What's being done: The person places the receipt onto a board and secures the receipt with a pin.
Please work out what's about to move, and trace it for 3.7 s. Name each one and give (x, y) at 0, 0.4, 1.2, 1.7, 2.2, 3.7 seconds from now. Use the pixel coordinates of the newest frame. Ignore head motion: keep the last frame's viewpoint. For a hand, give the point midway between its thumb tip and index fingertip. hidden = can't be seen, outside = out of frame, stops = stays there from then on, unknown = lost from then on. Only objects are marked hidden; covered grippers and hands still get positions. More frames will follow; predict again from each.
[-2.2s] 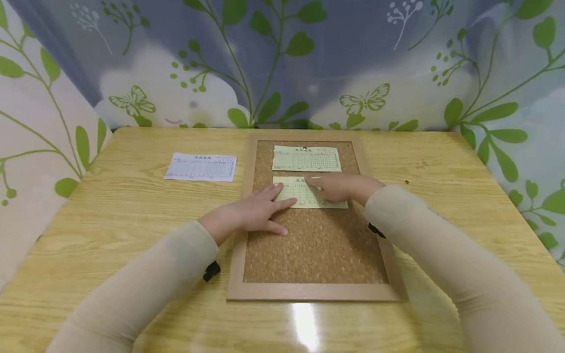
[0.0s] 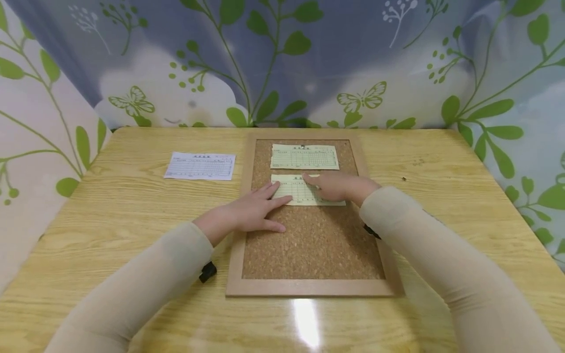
right hand: (307, 182) (304, 184) (303, 187) (298, 190) (284, 196) (239, 180)

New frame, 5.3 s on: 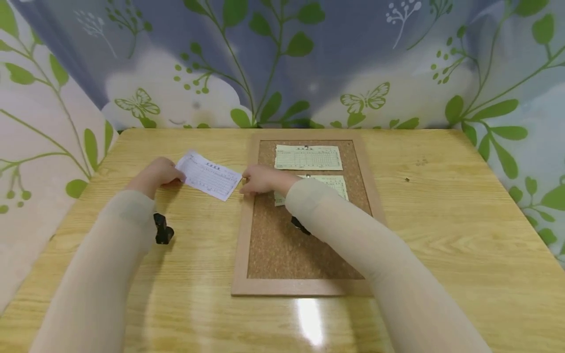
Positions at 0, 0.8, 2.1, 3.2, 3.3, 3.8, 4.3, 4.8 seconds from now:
white paper receipt: (208, 176) (211, 166) (231, 182) (251, 190) (252, 190) (262, 195) (270, 198) (278, 201)
left hand: (188, 179) (193, 177) (202, 195) (216, 201) (217, 201) (226, 205) (233, 209) (240, 212)
right hand: (244, 187) (245, 169) (270, 180) (289, 188) (290, 189) (299, 193) (307, 195) (314, 197)

